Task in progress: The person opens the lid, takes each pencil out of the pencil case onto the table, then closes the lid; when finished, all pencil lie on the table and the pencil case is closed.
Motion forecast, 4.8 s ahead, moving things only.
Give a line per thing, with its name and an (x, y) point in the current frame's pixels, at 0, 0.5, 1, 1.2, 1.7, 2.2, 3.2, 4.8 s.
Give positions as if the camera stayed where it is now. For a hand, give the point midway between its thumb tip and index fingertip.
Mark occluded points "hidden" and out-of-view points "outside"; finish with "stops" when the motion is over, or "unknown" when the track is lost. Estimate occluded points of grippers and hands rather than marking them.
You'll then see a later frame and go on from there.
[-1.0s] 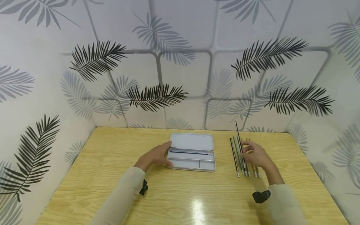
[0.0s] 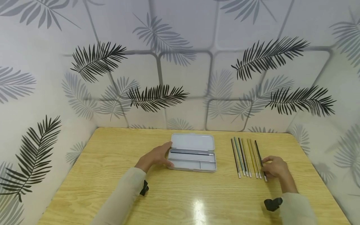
dark blue pencil: (192, 153) (192, 153) (192, 153) (192, 153) (190, 154) (190, 156) (232, 141) (265, 161)

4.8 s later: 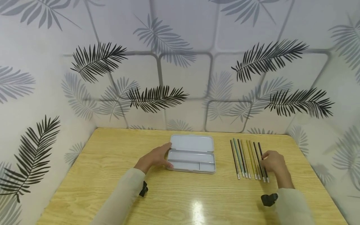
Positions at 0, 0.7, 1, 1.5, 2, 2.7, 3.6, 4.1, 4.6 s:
red pencil: hidden hidden hidden hidden (189, 160) (206, 145) (256, 148) (269, 162) (268, 162)
right hand: (256, 156) (204, 151) (199, 155) (199, 157) (198, 158) (211, 148) (251, 150) (265, 161) (250, 147)

